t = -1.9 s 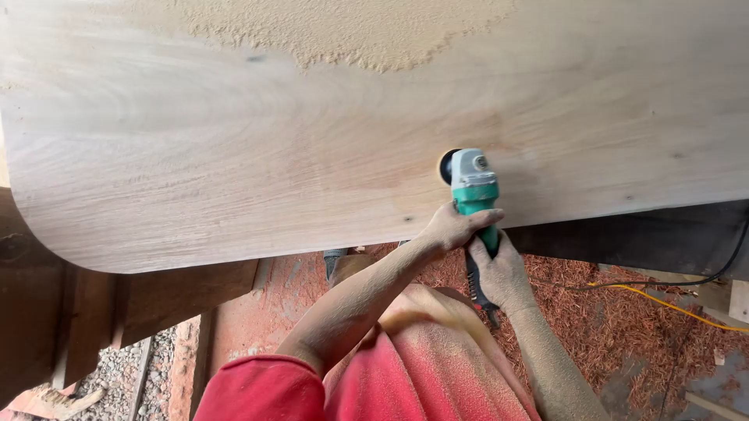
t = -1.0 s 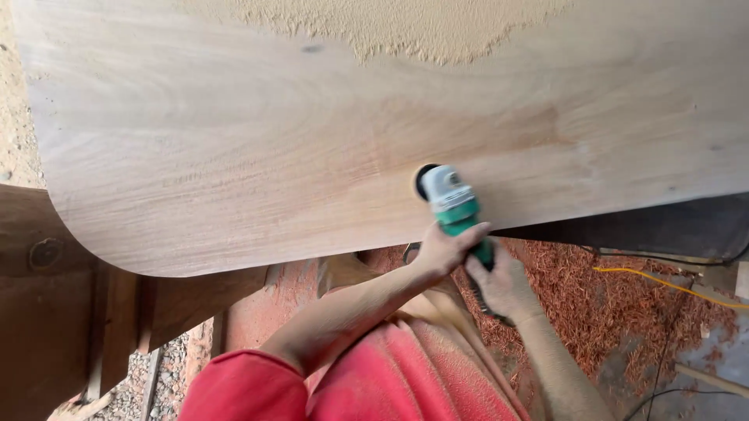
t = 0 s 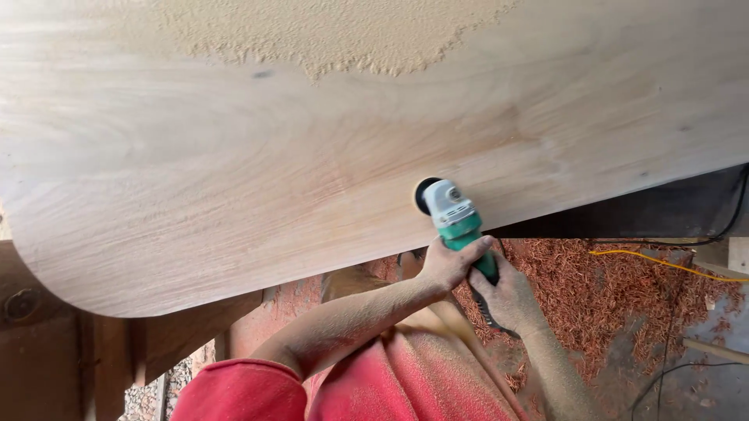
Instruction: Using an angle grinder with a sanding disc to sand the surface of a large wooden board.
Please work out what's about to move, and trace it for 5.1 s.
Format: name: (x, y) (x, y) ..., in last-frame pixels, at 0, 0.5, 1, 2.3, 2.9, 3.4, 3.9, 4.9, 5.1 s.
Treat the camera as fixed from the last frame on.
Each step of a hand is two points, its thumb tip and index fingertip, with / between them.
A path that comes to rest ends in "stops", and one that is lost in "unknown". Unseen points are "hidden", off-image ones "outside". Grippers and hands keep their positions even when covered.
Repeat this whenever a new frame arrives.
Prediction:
green and silver angle grinder: (461, 229) (536, 178) (438, 197) (491, 173) (492, 151) (368, 174) (418, 160) (400, 148) (376, 161)
left hand: (485, 238)/(477, 237) (559, 196)/(540, 196) (462, 213)/(454, 214) (518, 183)/(507, 187) (519, 166)/(504, 170) (389, 178)/(388, 185) (441, 167)/(435, 173) (420, 158)/(417, 162) (398, 170)/(395, 172)
right hand: (468, 272)/(478, 256) (525, 214)/(530, 215) (439, 241)/(453, 230) (494, 213)/(503, 209) (491, 189)/(499, 191) (381, 211)/(393, 199) (427, 199)/(439, 188) (406, 188)/(422, 176) (386, 200)/(401, 187)

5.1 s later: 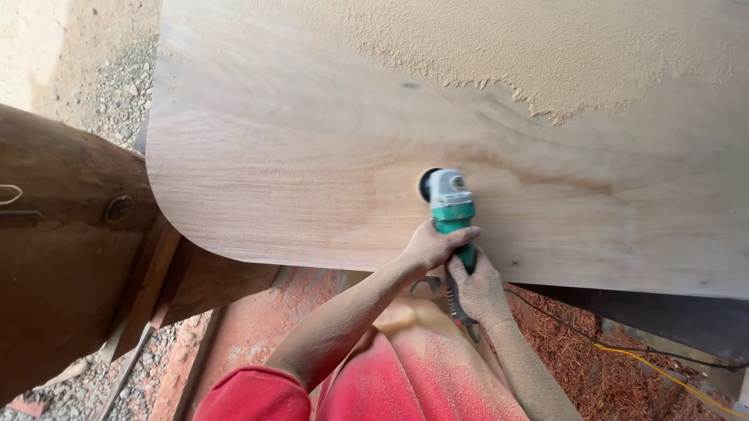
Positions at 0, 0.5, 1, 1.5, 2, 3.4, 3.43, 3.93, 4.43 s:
green and silver angle grinder: (453, 216) (493, 218) (618, 240) (569, 221) (463, 196) (414, 184) (417, 182) (556, 216) (635, 255)
left hand: (476, 234)/(466, 232) (515, 231)/(505, 232) (642, 263)/(616, 259) (593, 243)/(571, 244) (485, 211)/(475, 214) (435, 190)/(428, 192) (441, 189)/(433, 191) (577, 232)/(559, 233) (656, 281)/(616, 273)
right hand: (451, 255)/(464, 246) (490, 257)/(500, 251) (599, 273)/(599, 276) (556, 257)/(557, 260) (458, 234)/(470, 229) (422, 223)/(433, 210) (427, 222)/(438, 210) (548, 254)/(555, 250) (616, 282)/(606, 286)

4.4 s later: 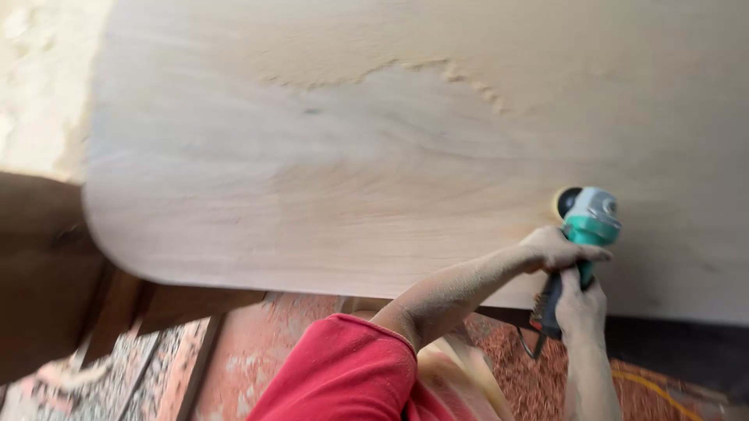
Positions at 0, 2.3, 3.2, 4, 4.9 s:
green and silver angle grinder: (586, 234) hidden (327, 335) (238, 354) (359, 338)
left hand: (605, 257)/(573, 254) (210, 267)/(206, 269) (324, 372)/(322, 342) (247, 377)/(252, 360) (364, 378)/(368, 356)

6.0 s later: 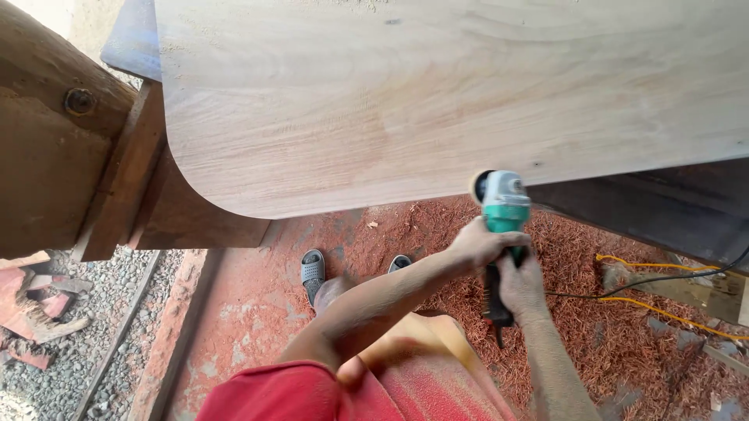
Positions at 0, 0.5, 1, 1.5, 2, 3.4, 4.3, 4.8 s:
green and silver angle grinder: (504, 219) (475, 195) (441, 214) (273, 256) (337, 249) (378, 240) (288, 235) (397, 217)
left hand: (527, 241)/(515, 235) (497, 208)/(488, 207) (461, 234)/(454, 231) (287, 265)/(292, 255) (328, 267)/(330, 252) (368, 264)/(371, 254) (293, 246)/(297, 236) (399, 234)/(399, 226)
right hand: (500, 249)/(502, 245) (479, 226)/(486, 220) (441, 247)/(448, 241) (283, 287)/(298, 259) (346, 285)/(358, 278) (384, 279)/(394, 269) (297, 271)/(308, 246) (400, 254)/(410, 248)

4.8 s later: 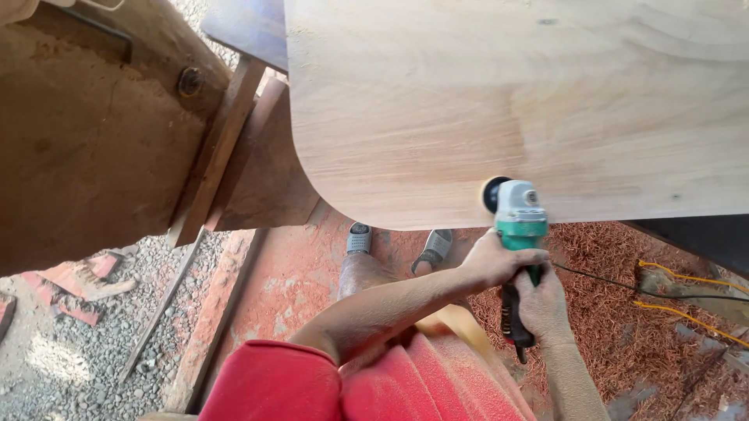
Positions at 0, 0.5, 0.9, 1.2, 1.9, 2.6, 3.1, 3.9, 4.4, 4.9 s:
green and silver angle grinder: (521, 232) (479, 228) (347, 235) (404, 227) (562, 220) (359, 242) (454, 244) (450, 251) (479, 262) (586, 229)
left hand: (542, 253)/(525, 241) (499, 255)/(490, 246) (373, 243)/(371, 237) (424, 237)/(415, 228) (581, 247)/(561, 240) (385, 250)/(384, 243) (479, 258)/(470, 252) (478, 272)/(467, 265) (505, 280)/(497, 273) (604, 255)/(587, 249)
right hand: (515, 268)/(521, 262) (474, 263)/(480, 256) (361, 269)/(367, 242) (417, 263)/(425, 242) (546, 248)/(547, 244) (376, 277)/(379, 243) (466, 281)/(473, 252) (461, 289)/(466, 268) (481, 302)/(489, 271) (569, 257)/(567, 255)

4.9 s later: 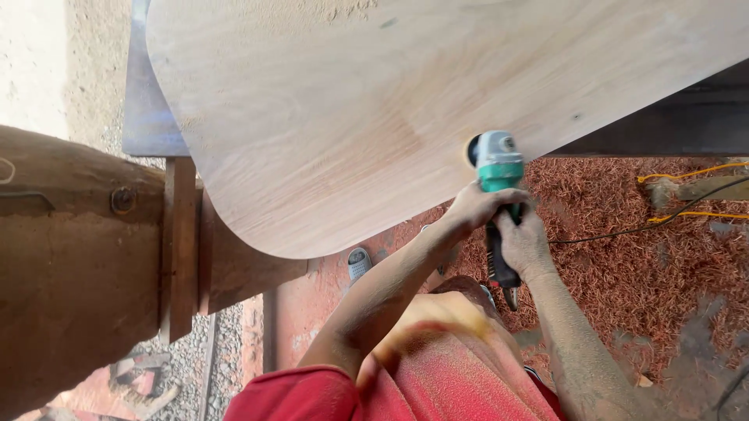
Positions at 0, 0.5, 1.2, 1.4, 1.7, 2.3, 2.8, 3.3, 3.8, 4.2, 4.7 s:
green and silver angle grinder: (500, 178) (390, 210) (386, 197) (422, 200) (462, 161) (495, 165) (458, 166) (361, 198) (272, 239) (234, 253) (286, 224)
left hand: (520, 196)/(512, 196) (372, 223)/(404, 215) (366, 218)/(391, 208) (400, 211)/(422, 204) (466, 171)/(469, 165) (519, 173)/(511, 173) (478, 172)/(474, 173) (375, 201)/(382, 204) (281, 241)/(292, 238) (247, 250)/(260, 245) (298, 225)/(310, 222)
right hand: (496, 211)/(500, 208) (403, 239)/(409, 211) (397, 234)/(404, 205) (429, 233)/(430, 209) (467, 190)/(465, 173) (500, 197)/(504, 183) (466, 197)/(469, 185) (378, 227)/(381, 209) (292, 265)/(294, 236) (252, 277)/(247, 245) (302, 252)/(303, 218)

